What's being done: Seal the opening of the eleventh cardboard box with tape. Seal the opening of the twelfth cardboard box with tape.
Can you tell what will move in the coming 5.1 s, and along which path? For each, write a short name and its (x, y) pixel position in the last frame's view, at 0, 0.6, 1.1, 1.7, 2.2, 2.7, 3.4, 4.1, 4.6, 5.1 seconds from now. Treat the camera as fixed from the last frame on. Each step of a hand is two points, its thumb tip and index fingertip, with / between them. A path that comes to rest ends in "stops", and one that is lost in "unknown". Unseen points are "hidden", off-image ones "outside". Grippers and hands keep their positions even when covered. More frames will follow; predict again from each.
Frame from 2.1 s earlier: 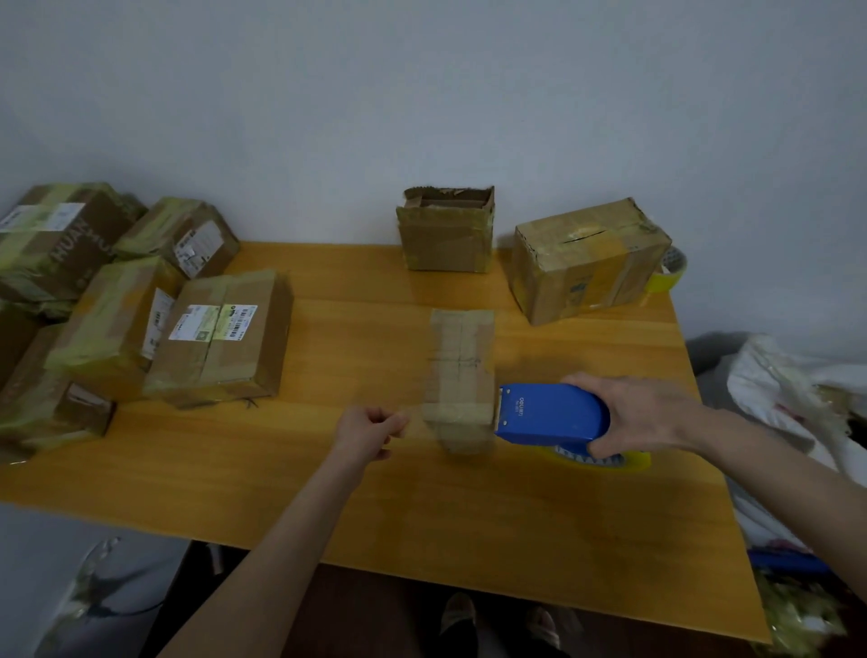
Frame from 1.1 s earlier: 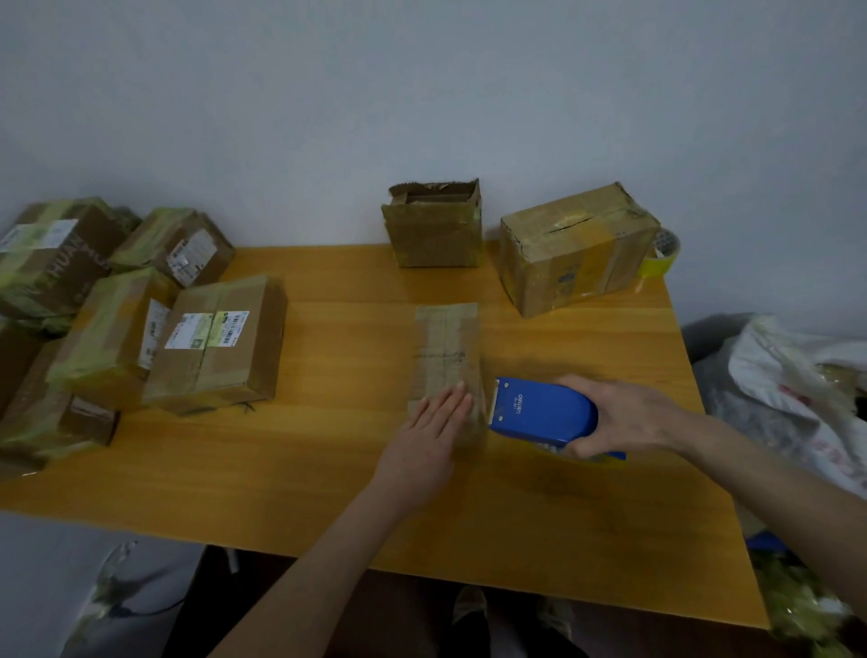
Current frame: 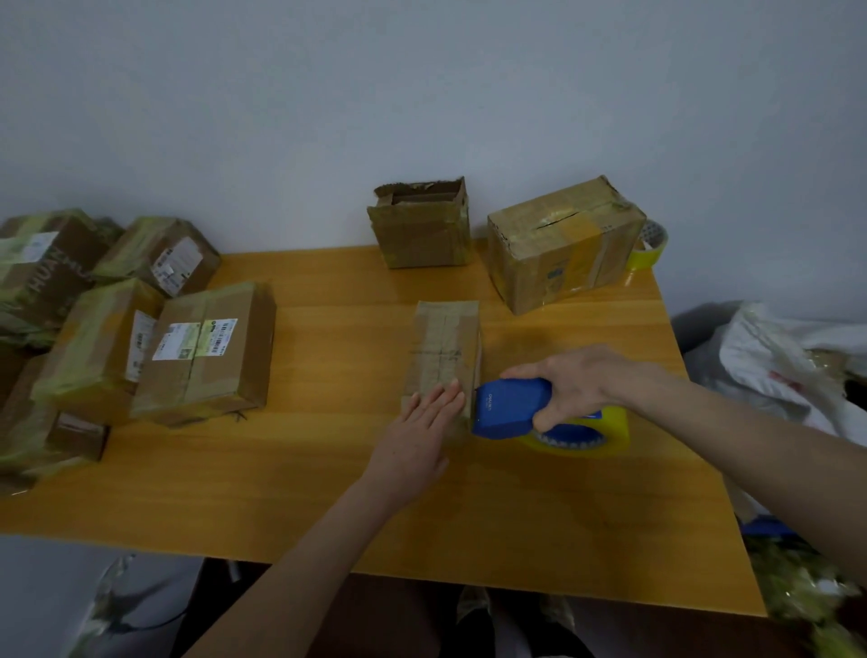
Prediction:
small taped cardboard box with white label: (443, 364) (448, 365) (478, 360) (480, 357) (478, 360) (479, 357) (449, 351) (315, 337) (334, 328) (334, 328)
blue tape dispenser with yellowish roll: (545, 414) (552, 377) (561, 378) (573, 377) stops
left hand: (443, 443)/(462, 384) (424, 378)/(398, 349) (441, 378)/(419, 357) (462, 408)/(438, 371) (462, 405)/(444, 377) (463, 403)/(443, 370) (435, 371)/(417, 347) (369, 319)/(357, 300) (391, 211)/(362, 202) (372, 206)/(366, 213)
right hand: (528, 421)/(496, 370) (552, 349)/(563, 341) (564, 357)/(575, 334) (497, 395)/(516, 355) (492, 401)/(503, 363) (494, 404)/(500, 369) (454, 370)/(474, 356) (410, 331)/(417, 307) (438, 214)/(464, 198) (443, 216)/(458, 219)

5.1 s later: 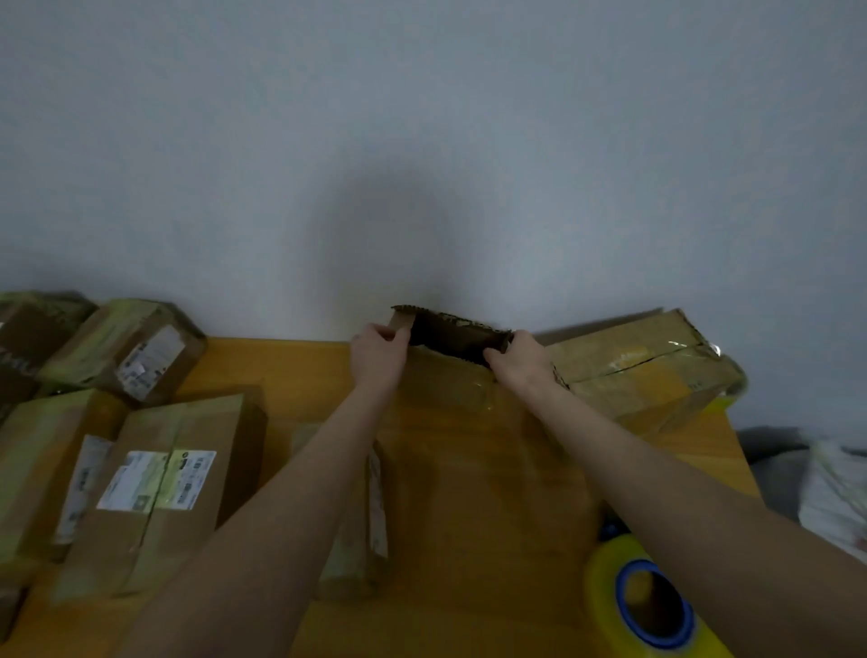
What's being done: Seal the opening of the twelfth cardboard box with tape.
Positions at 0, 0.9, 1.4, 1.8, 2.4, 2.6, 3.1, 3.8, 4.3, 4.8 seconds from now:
small taped cardboard box with white label: (347, 513) (341, 593) (280, 572) stops
narrow cardboard box with ragged flaps: (451, 360) (548, 570) (550, 538) (534, 642) (533, 623) (547, 637) outside outside outside outside
blue tape dispenser with yellowish roll: (648, 592) (648, 592) (648, 592) (648, 592) (669, 599) (684, 633) (762, 636) (703, 648) outside outside
left hand: (400, 326)/(390, 330) (410, 635)/(399, 555) (328, 602)/(326, 517) (509, 579)/(441, 520) (456, 568)/(425, 527) (480, 574)/(428, 530) outside/(497, 576) (483, 623)/(492, 599) (508, 645)/(505, 649) (488, 608)/(490, 564)
right hand: (487, 347)/(503, 347) (620, 563)/(628, 544) (639, 556)/(639, 525) (611, 576)/(619, 545) (683, 603)/(715, 590) (661, 567)/(680, 543) (760, 624)/(759, 579) (709, 600)/(710, 565) (622, 620)/(601, 590) (596, 611)/(591, 565)

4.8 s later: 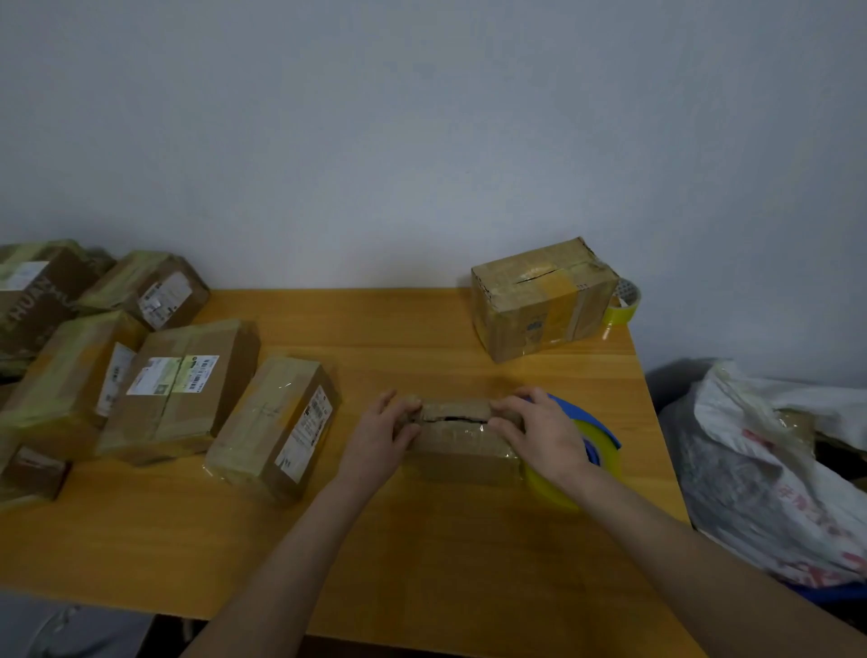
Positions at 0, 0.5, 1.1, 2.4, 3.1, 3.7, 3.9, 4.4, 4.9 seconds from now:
narrow cardboard box with ragged flaps: (461, 440) (466, 442) (475, 440) (474, 460) (460, 472) stops
blue tape dispenser with yellowish roll: (577, 450) (577, 450) (569, 450) (567, 384) (471, 407) (461, 408) (466, 407) (485, 417) (474, 420)
left hand: (415, 425)/(419, 402) (418, 426)/(422, 402) (421, 433)/(429, 410) (432, 445)/(437, 426) (404, 392)/(412, 416) (387, 406)/(394, 406) (386, 397)/(388, 406) (388, 410)/(387, 421) (380, 423)/(369, 405)
right hand: (488, 419)/(492, 400) (490, 433)/(489, 403) (579, 457)/(602, 453) (570, 373)/(577, 343) (486, 424)/(478, 370) (473, 413)/(438, 341) (473, 409)/(438, 337) (482, 413)/(449, 346) (454, 416)/(439, 348)

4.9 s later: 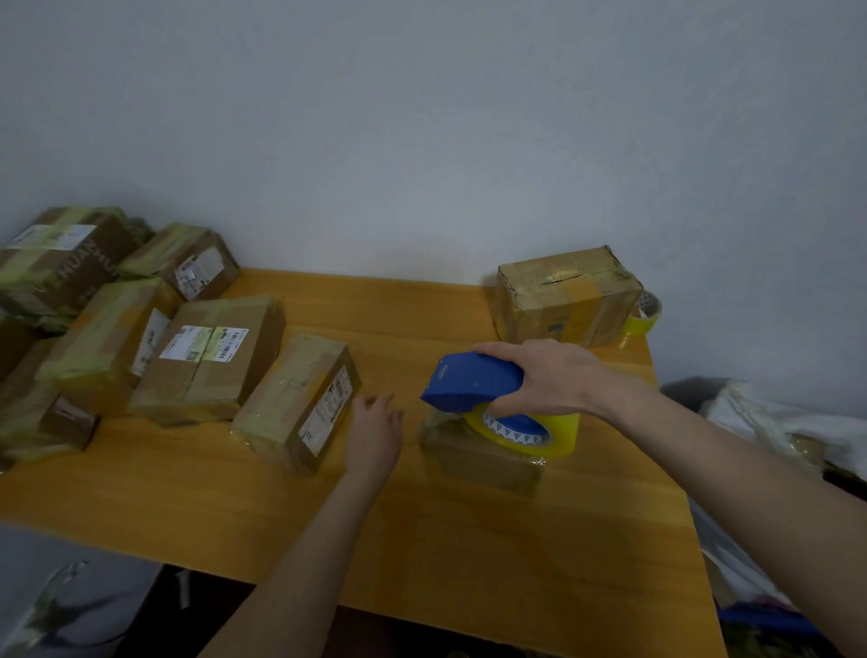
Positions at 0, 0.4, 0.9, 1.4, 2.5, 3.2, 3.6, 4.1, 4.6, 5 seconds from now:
narrow cardboard box with ragged flaps: (480, 454) (485, 458) (490, 443) (501, 444) (509, 430) (503, 432) (499, 426) (500, 419) (493, 408) (497, 426)
blue tape dispenser with yellowish roll: (503, 402) (500, 402) (589, 431) (592, 432) (647, 474) (630, 480) (626, 434) (592, 410) (611, 405) (605, 419)
left hand: (401, 404)/(391, 388) (431, 432)/(445, 390) (428, 435)/(454, 388) (461, 443)/(499, 398) (514, 446)/(539, 404) (519, 456)/(537, 411) (555, 428)/(526, 386) (484, 465)/(515, 412) (480, 462)/(512, 422) (523, 333)/(530, 377)
right hand: (480, 400)/(468, 336) (480, 408)/(464, 339) (593, 442)/(554, 378) (599, 445)/(565, 380) (666, 500)/(629, 422) (614, 477)/(587, 422) (621, 415)/(630, 379) (592, 416)/(601, 400) (623, 427)/(612, 382) (633, 449)/(598, 383)

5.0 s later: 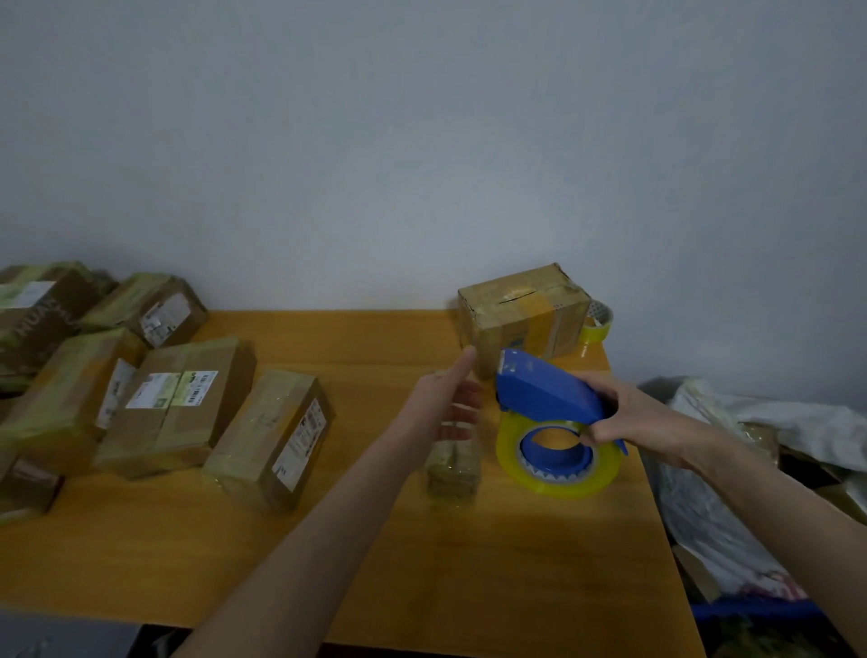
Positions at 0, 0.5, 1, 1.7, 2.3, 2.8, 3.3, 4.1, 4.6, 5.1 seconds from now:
narrow cardboard box with ragged flaps: (452, 450) (452, 450) (452, 450) (452, 450) (452, 450) (460, 426) (457, 423) (451, 428) stops
blue tape dispenser with yellowish roll: (557, 423) (544, 430) (533, 453) (548, 475) (533, 479) (553, 478) (543, 483) (553, 440) (536, 446) (543, 444)
left hand: (474, 350)/(486, 391) (451, 391)/(468, 410) (424, 435)/(423, 450) (402, 456)/(400, 477) (398, 462)/(398, 428) (437, 492)/(465, 441) (442, 490)/(462, 440) (433, 452)/(423, 413) (418, 459)/(405, 439) (428, 474)/(421, 449)
right hand: (583, 449)/(549, 391) (561, 456)/(536, 402) (542, 483)/(511, 419) (556, 499)/(527, 440) (534, 500)/(513, 441) (561, 503)/(525, 427) (543, 503)/(504, 441) (545, 423)/(562, 424) (552, 424)/(565, 428) (448, 470)/(469, 417)

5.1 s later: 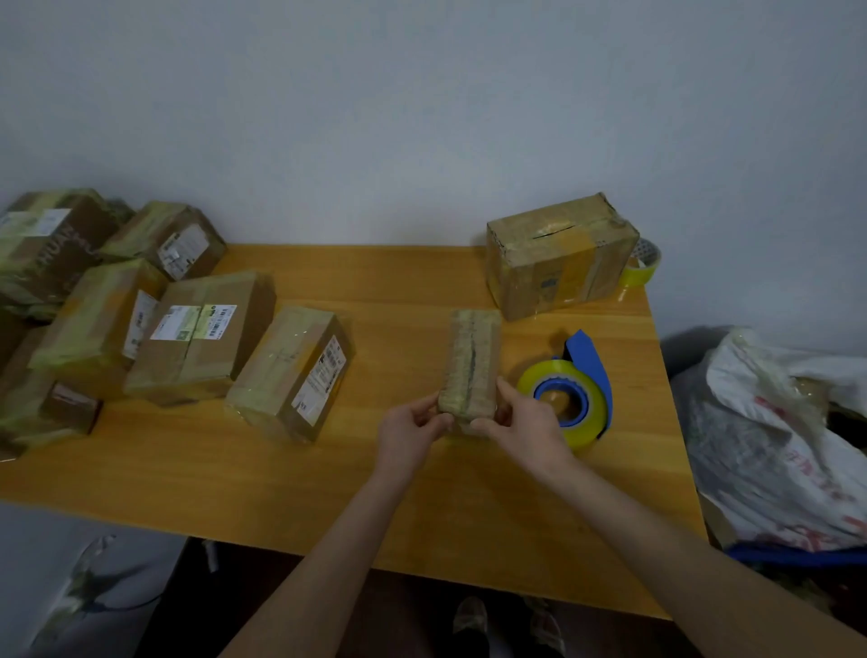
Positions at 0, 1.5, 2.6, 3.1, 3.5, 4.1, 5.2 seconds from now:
narrow cardboard box with ragged flaps: (471, 370) (463, 369) (487, 370) (482, 373) (479, 386) stops
blue tape dispenser with yellowish roll: (569, 393) (569, 393) (566, 401) (575, 400) (591, 354) (565, 369) (585, 424)
left hand: (449, 416)/(442, 392) (422, 364)/(419, 308) (492, 426)/(486, 364) (489, 424)/(489, 364) (488, 293)/(499, 325) (486, 341)/(491, 355) (418, 398)/(418, 404)
right hand: (470, 415)/(494, 361) (482, 363)/(498, 332) (579, 402)/(599, 399) (553, 400)/(579, 375) (591, 381)/(588, 322) (569, 406)/(556, 340) (594, 450)/(575, 391)

